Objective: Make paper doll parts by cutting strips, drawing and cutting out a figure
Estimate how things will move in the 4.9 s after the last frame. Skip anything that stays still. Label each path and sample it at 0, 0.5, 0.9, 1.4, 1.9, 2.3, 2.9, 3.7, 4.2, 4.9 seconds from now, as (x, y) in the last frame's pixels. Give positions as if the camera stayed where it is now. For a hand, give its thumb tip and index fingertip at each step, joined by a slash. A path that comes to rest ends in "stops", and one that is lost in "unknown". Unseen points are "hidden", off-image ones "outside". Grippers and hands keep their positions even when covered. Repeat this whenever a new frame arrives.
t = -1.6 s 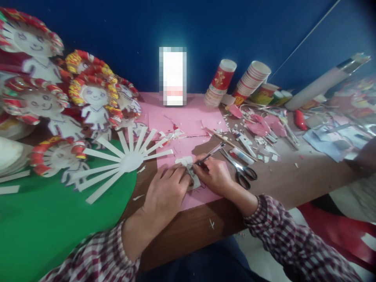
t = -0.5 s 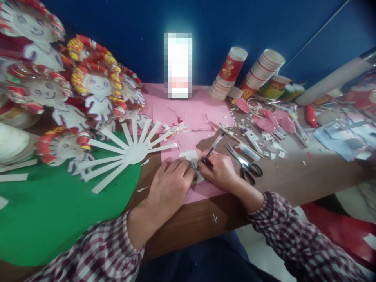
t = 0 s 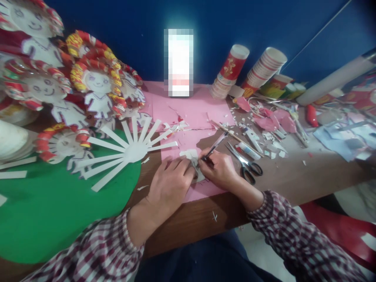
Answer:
black and clear pen: (212, 149) (212, 148) (214, 146) (215, 144) (218, 141) (218, 140) (218, 141) stops
right hand: (201, 160)/(198, 160) (201, 161)/(199, 162) (203, 160)/(201, 161) (204, 160)/(202, 160) (206, 152)/(205, 154) (206, 151)/(205, 155) (206, 150)/(207, 156) (206, 150)/(206, 155) (206, 151)/(207, 156) (206, 152)/(203, 153)

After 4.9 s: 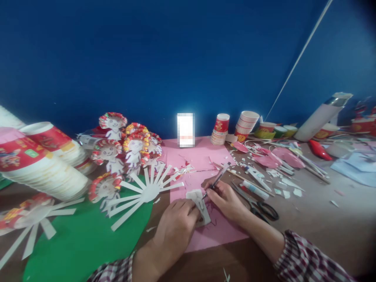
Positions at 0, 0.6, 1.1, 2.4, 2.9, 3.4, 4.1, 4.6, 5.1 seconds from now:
black and clear pen: (216, 181) (216, 183) (219, 189) stops
right hand: (207, 190)/(206, 191) (209, 192)/(207, 191) (209, 203)/(209, 201) (207, 204)/(207, 203) stops

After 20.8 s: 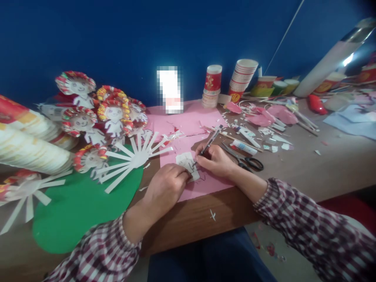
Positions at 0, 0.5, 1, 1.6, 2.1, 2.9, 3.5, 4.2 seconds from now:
black and clear pen: (207, 144) (211, 155) stops
right hand: (198, 158)/(198, 159) (199, 166)/(198, 167) (197, 169)/(195, 170) stops

